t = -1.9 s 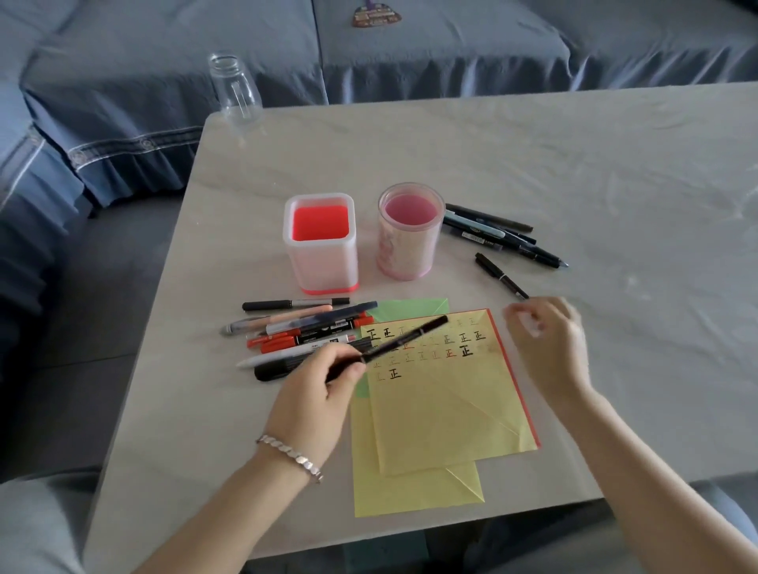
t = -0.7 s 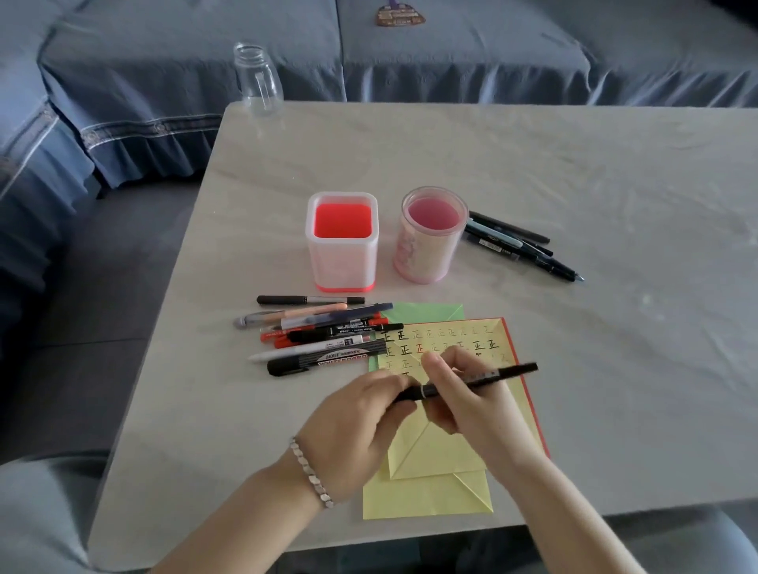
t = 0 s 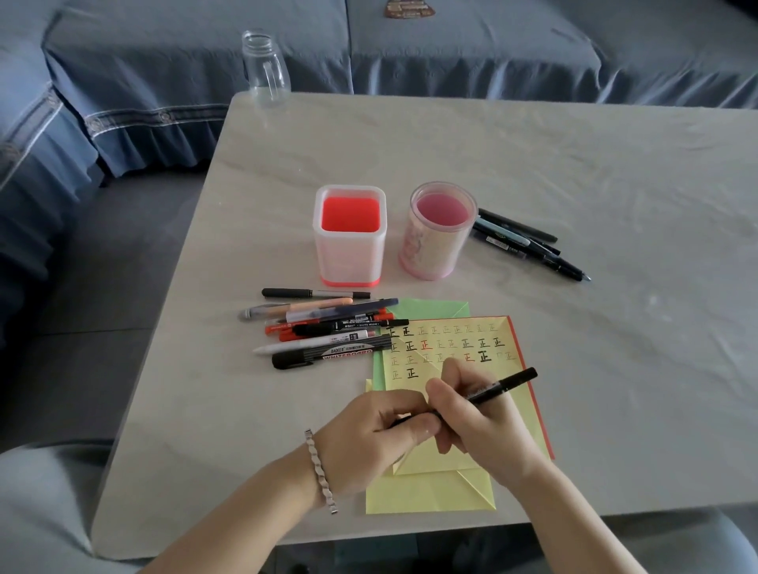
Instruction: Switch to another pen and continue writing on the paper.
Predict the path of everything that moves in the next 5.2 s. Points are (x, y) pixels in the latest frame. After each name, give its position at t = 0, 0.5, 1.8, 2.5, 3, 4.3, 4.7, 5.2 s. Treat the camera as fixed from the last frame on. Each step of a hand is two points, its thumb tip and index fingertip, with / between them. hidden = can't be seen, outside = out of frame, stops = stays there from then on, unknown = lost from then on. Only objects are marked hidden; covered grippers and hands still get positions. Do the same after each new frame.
black twin-tip marker: (468, 399) (491, 392) (483, 362) (480, 363) (482, 364) (480, 363) (501, 366) (543, 384)
black marker cap: (406, 419) (372, 410) (334, 386) (334, 386) (334, 386) (334, 386) (334, 386) (342, 385)
left hand: (442, 414)/(450, 447) (423, 406)/(386, 424) (433, 440)/(424, 393) (433, 441)/(422, 394) (434, 441)/(422, 394) (433, 440)/(422, 394) (433, 442)/(424, 396) (334, 389)/(336, 380)
right hand: (423, 383)/(449, 414) (464, 365)/(478, 400) (447, 341)/(455, 372) (443, 342)/(451, 372) (446, 343)/(452, 371) (442, 351)/(454, 377) (463, 345)/(470, 374) (490, 349)/(493, 374)

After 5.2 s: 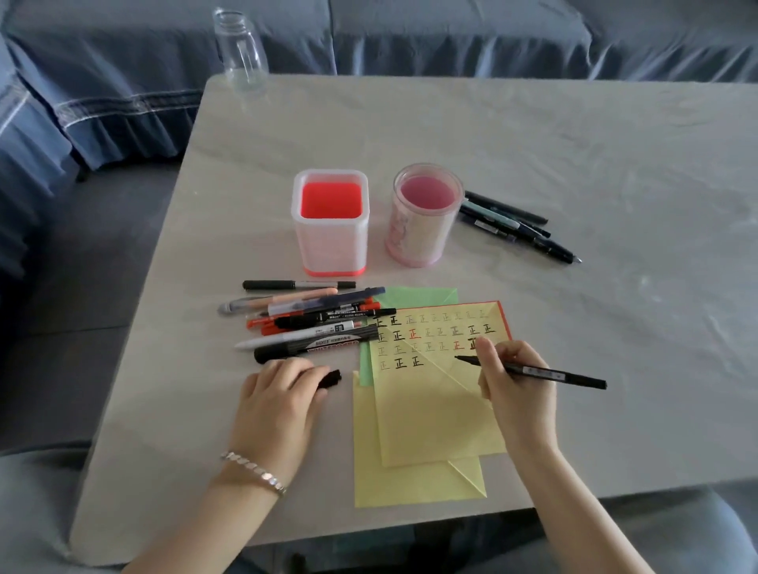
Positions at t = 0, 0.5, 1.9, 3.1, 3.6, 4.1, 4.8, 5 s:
black twin-tip marker: (533, 372) (533, 367) (420, 290) (316, 308) stops
black marker cap: (328, 379) (407, 389) (379, 306) (275, 315) stops
Carbon Black lettered pen: (490, 228) (490, 228) (492, 229) (481, 306) (472, 360) (530, 356) (490, 332) (490, 338)
slim black pen cap: hidden hidden hidden hidden (424, 378) (380, 382) (331, 385) (331, 385)
left hand: (319, 383)/(322, 374) (417, 398)/(421, 380) (392, 302)/(402, 298) (432, 322)/(431, 279) (442, 378)/(446, 390) (353, 392)/(366, 355) (432, 419)/(430, 381) (435, 417)/(429, 382)
right hand: (479, 336)/(483, 362) (526, 327)/(514, 369) (540, 244)/(533, 238) (541, 322)/(541, 310) (426, 341)/(454, 375) (501, 327)/(504, 355) (449, 307)/(461, 346) (456, 314)/(463, 352)

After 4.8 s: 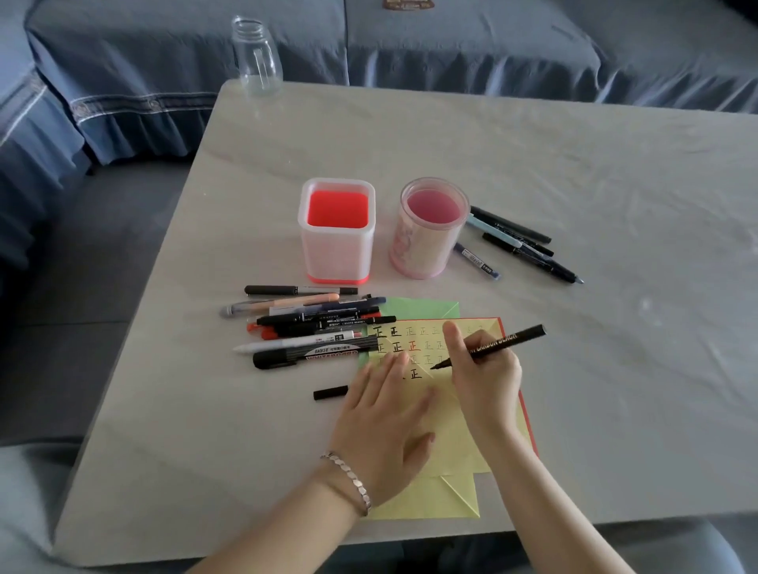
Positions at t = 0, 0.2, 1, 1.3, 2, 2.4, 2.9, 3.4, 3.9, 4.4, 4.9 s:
Carbon Black lettered pen: (489, 348) (488, 354) (483, 362) (479, 361) (484, 361) (483, 362) (482, 362) (497, 362) (499, 360) (512, 354) (508, 373)
slim black pen cap: (330, 392) (330, 392) (330, 392) (330, 392) (330, 392) (330, 392) (330, 392) (330, 392) (336, 388) (371, 384) (394, 394)
left hand: (427, 433)/(427, 394) (430, 431)/(426, 395) (428, 429)/(425, 395) (428, 429)/(424, 395) (428, 429)/(424, 395) (428, 428)/(424, 394) (428, 428)/(424, 394) (428, 430)/(425, 396) (335, 387)/(330, 385) (387, 389)/(391, 375) (412, 398)/(418, 387)
right hand: (450, 321)/(460, 360) (457, 328)/(461, 367) (446, 342)/(454, 373) (446, 343)/(456, 375) (451, 345)/(457, 375) (449, 343)/(456, 374) (447, 348)/(458, 378) (464, 347)/(473, 378) (466, 335)/(471, 370) (496, 310)/(465, 357) (472, 330)/(457, 376)

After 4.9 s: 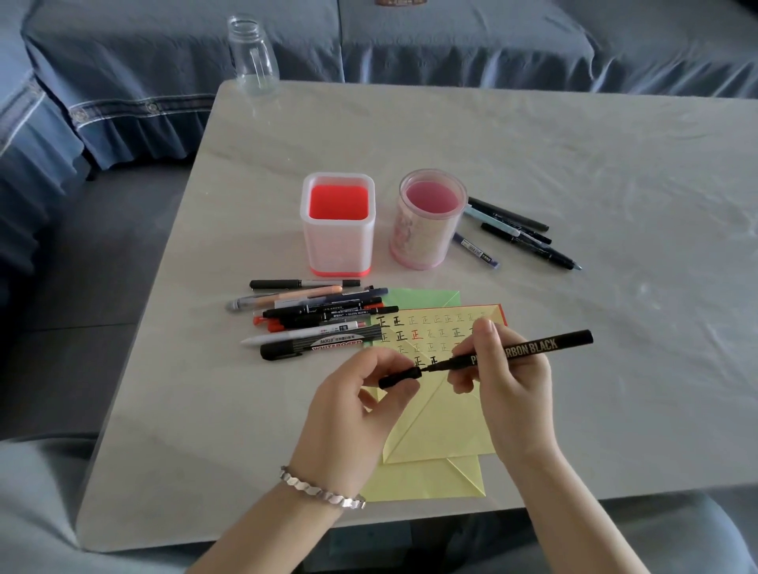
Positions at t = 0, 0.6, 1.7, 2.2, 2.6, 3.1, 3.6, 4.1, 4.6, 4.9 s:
Carbon Black lettered pen: (509, 352) (477, 374) (377, 302) (342, 296) (327, 284) stops
slim black pen cap: (400, 376) (408, 393) (331, 319) (299, 300) (276, 287) stops
blue-grey rollerball pen: (476, 251) (476, 251) (467, 243) (509, 285) (481, 326) (469, 361) (548, 363) (527, 347) (505, 350) (505, 350)
left hand: (417, 381)/(423, 370) (435, 391)/(449, 395) (343, 315)/(338, 311) (318, 307)/(318, 290) (442, 326)/(440, 319) (438, 383)/(440, 378) (369, 400)/(395, 354) (451, 435)/(450, 391) stops
right hand: (474, 313)/(460, 358) (447, 348)/(466, 390) (481, 243)/(487, 227) (537, 291)/(525, 293) (489, 318)/(489, 333) (422, 346)/(444, 372) (517, 336)/(515, 359) (479, 316)/(478, 343) (469, 335)/(480, 360) (467, 336)/(479, 360)

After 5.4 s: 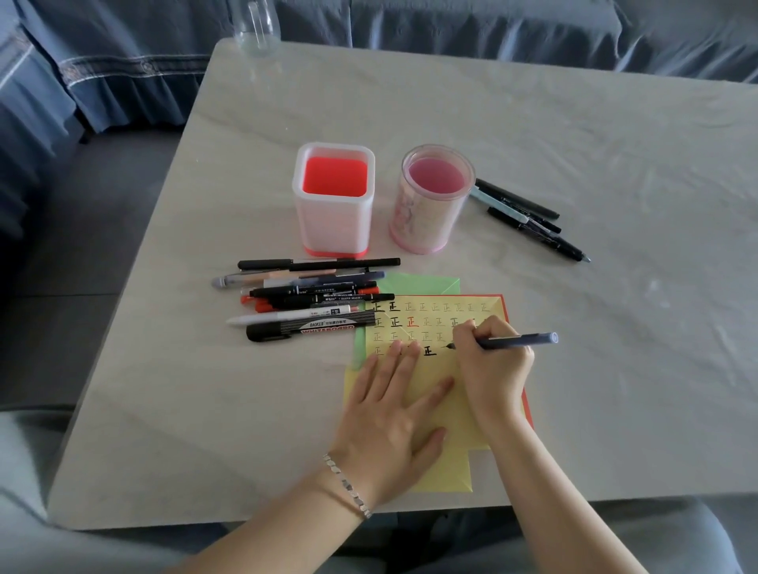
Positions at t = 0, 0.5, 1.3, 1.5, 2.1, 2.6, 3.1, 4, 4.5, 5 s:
blue-grey rollerball pen: (503, 342) (501, 342) (498, 342) (506, 343) (534, 348) (534, 352) (535, 370) (524, 389) (580, 388) (430, 262)
clear pen cap: hidden hidden hidden hidden hidden (384, 355) (408, 375) (418, 386) hidden hidden
left hand: (441, 426)/(441, 381) (441, 425)/(441, 382) (441, 425)/(441, 380) (441, 426)/(441, 381) (332, 380)/(350, 348) (399, 362)/(401, 350) (424, 381)/(432, 372) (451, 405)/(454, 379) (475, 401)/(482, 402) (395, 283)/(396, 279)
right hand: (467, 326)/(475, 350) (466, 331)/(476, 354) (459, 331)/(471, 355) (469, 333)/(483, 356) (483, 312)/(494, 340) (516, 317)/(484, 341) (499, 333)/(490, 364) (492, 338)/(483, 375) (523, 349)/(516, 384) (499, 250)/(494, 242)

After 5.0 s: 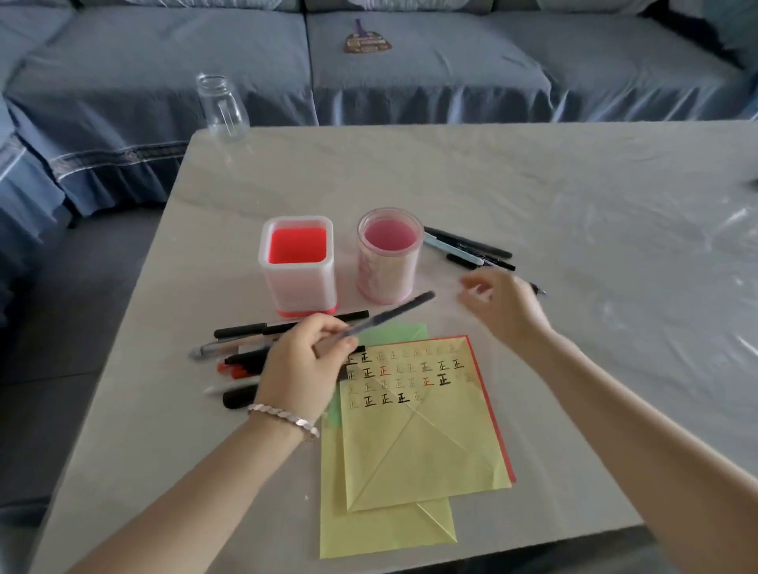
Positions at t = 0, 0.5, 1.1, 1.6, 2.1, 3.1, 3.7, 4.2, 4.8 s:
blue-grey rollerball pen: (377, 320) (317, 338) (288, 357) stops
black marker with white lettering: (471, 265) (483, 289) (440, 354) (412, 398) (445, 384) (514, 395) (494, 379) (480, 388) (481, 386)
black marker cap with clip: (459, 262) (463, 277) (480, 312) (389, 379) (401, 413) (338, 414) (325, 412) stops
left hand: (359, 338)/(359, 334) (294, 344)/(298, 340) (395, 385)/(388, 367) (378, 382)/(386, 334) (419, 414)/(429, 403) (331, 437)/(332, 402) (434, 471)/(430, 420) stops
right hand: (456, 294)/(451, 287) (489, 291)/(494, 290) (429, 358)/(420, 348) (418, 393)/(423, 437) (424, 358)/(434, 391) (486, 368)/(488, 394) (445, 351)/(455, 382) (449, 368)/(457, 398) (449, 366)/(456, 397)

